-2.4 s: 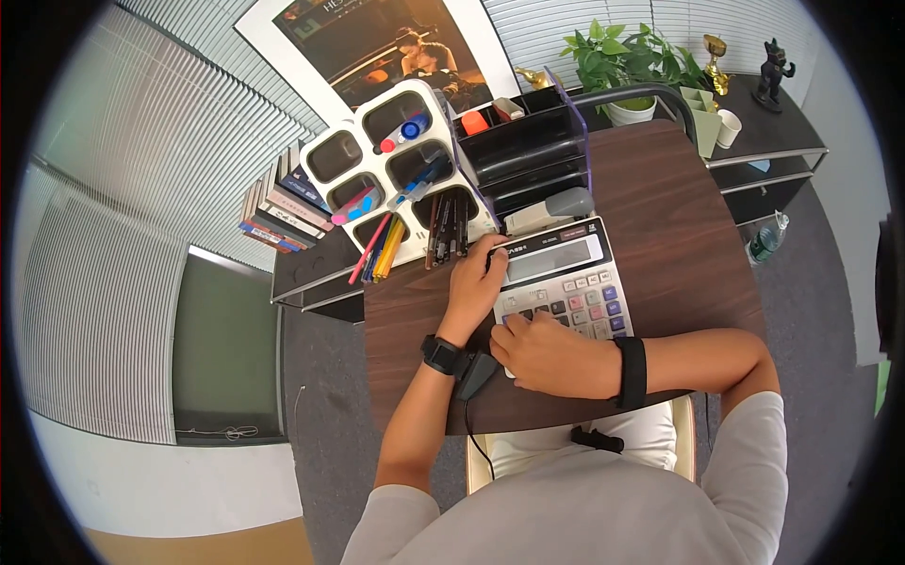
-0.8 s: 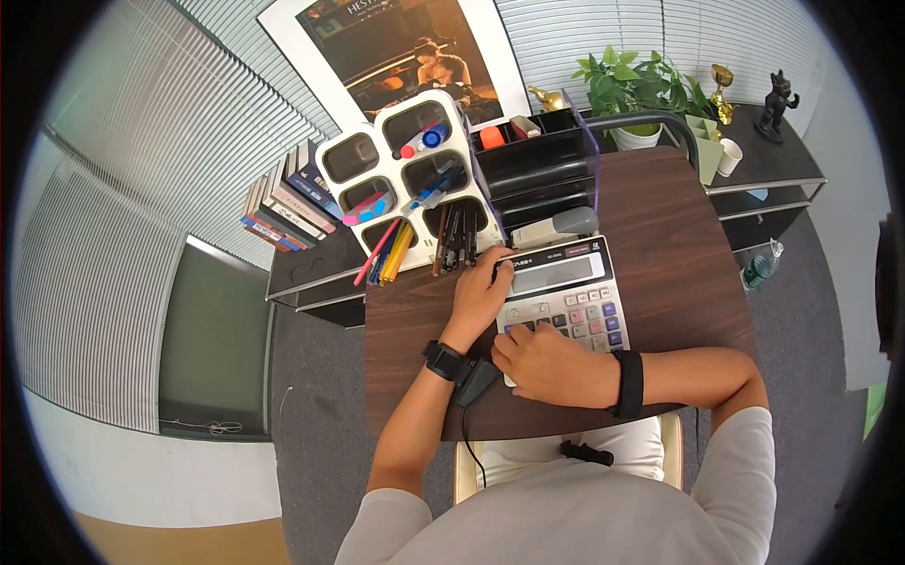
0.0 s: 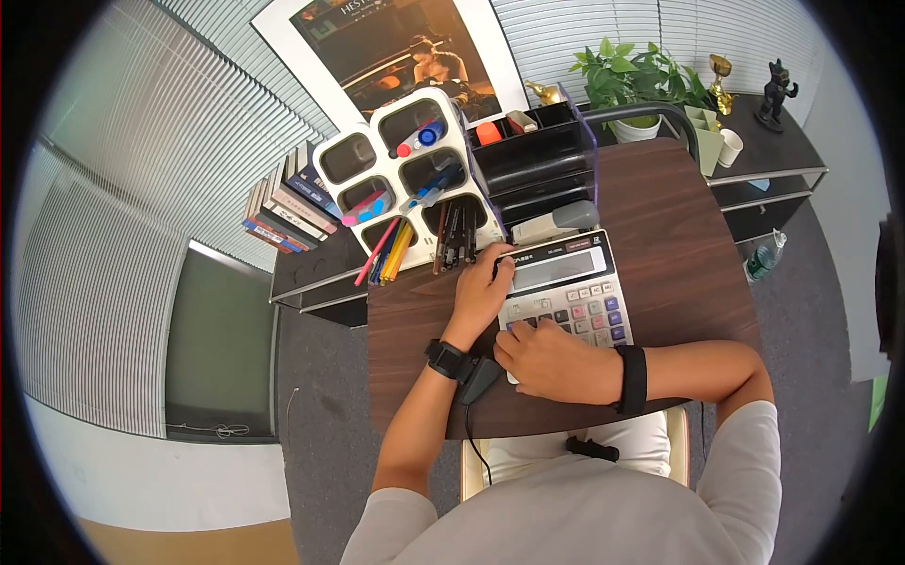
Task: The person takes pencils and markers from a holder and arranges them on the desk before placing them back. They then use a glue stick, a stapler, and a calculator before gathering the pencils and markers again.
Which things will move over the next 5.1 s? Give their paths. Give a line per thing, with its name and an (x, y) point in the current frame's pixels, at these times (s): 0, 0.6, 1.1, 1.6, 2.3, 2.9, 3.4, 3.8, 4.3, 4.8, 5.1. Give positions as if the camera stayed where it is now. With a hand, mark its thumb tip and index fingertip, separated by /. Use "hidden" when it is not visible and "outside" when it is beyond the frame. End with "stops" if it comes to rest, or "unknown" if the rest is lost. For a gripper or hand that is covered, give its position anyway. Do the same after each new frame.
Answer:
right hand: (520, 380)/(520, 352) (525, 383)/(521, 352) (522, 376)/(523, 353) (525, 377)/(524, 349) (524, 374)/(527, 349) (525, 374)/(528, 350) (525, 373)/(528, 350) (528, 365)/(528, 350) (532, 361)/(525, 347) (530, 365)/(522, 346) (528, 371)/(521, 345)

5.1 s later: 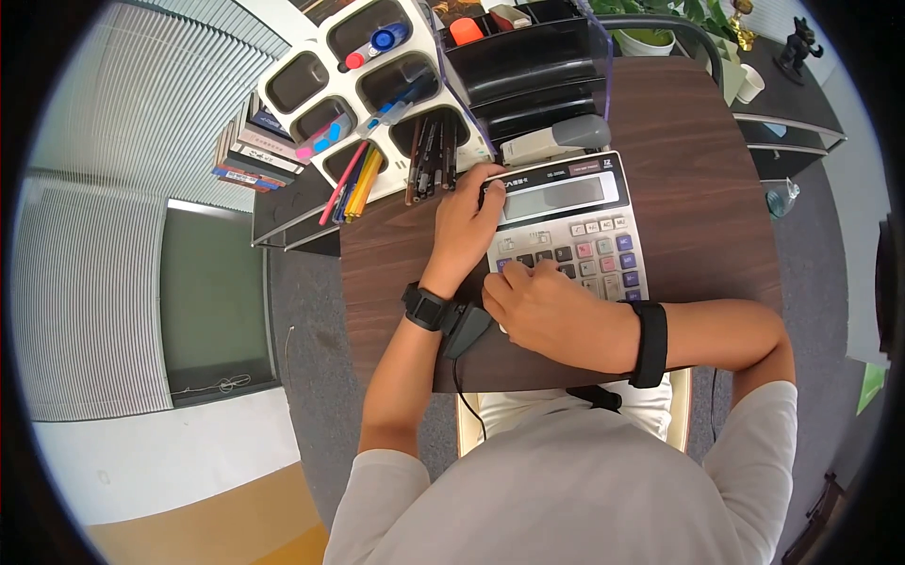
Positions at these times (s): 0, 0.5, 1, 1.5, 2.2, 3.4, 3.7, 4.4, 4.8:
white desktop calculator: (567, 243) (567, 243) (567, 243) (567, 243) (567, 243) (660, 236) (707, 242) (684, 139) (666, 115)
left hand: (496, 181)/(500, 172) (499, 184)/(500, 172) (498, 183)/(499, 171) (497, 183)/(501, 171) (497, 184)/(501, 172) (520, 195)/(521, 188) stops

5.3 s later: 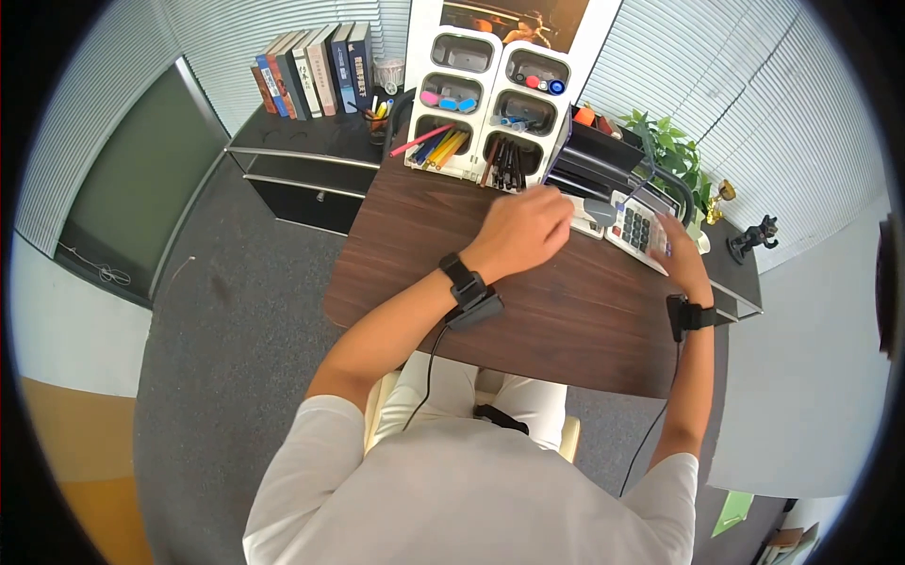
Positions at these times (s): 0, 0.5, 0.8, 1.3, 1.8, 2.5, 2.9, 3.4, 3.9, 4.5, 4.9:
bunch of dark pencils: (505, 164) (519, 161) (514, 158) (515, 239) (559, 265) (564, 287) stops
bunch of colored pencils: (434, 145) (434, 145) (434, 145) (434, 145) (434, 145) (447, 145) (428, 135) (447, 227) (514, 275) (518, 270) (521, 274)
left hand: (562, 220)/(560, 214) (529, 170)/(488, 165) (507, 176)/(491, 164) (479, 255)/(481, 243) (545, 297)/(537, 240) (478, 165)/(441, 130) (434, 160)/(415, 138) (437, 269)/(442, 240) (518, 311)/(526, 243) (549, 324)/(568, 270) (551, 281)/(563, 235)
right hand: (650, 261)/(652, 214) (610, 221)/(603, 203) (602, 233)/(600, 214) (614, 226)/(613, 208) (598, 262)/(607, 269) (582, 284)/(595, 284) (581, 281)/(595, 280) (581, 278)/(597, 279) (579, 278)/(594, 269) (587, 272)/(601, 273) (588, 279)/(595, 277)

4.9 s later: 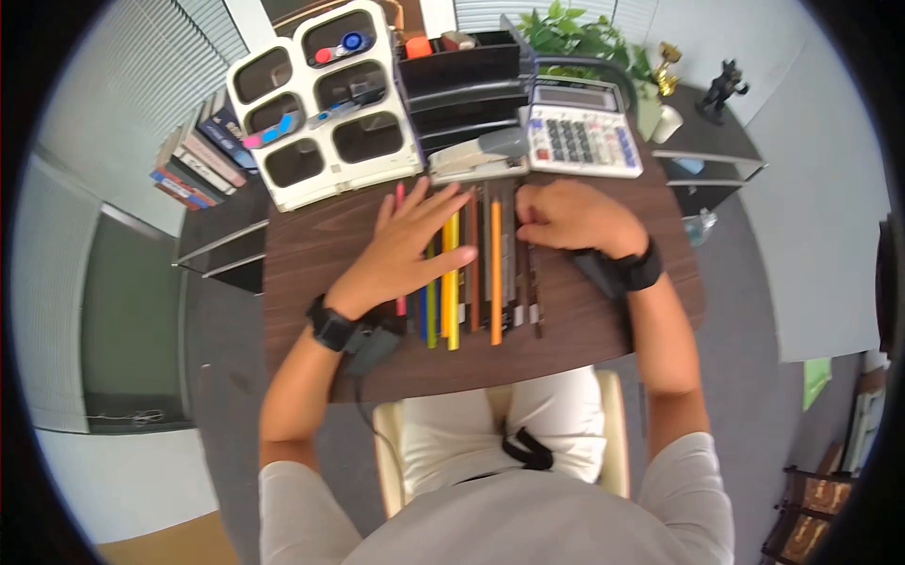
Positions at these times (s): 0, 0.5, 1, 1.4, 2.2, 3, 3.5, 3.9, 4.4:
left hand: (469, 262)/(464, 196) (466, 304)/(456, 215) (473, 302)/(482, 236) (472, 294)/(478, 231) unknown
right hand: (524, 233)/(535, 224) (493, 240)/(507, 222) (499, 210)/(509, 220) stops

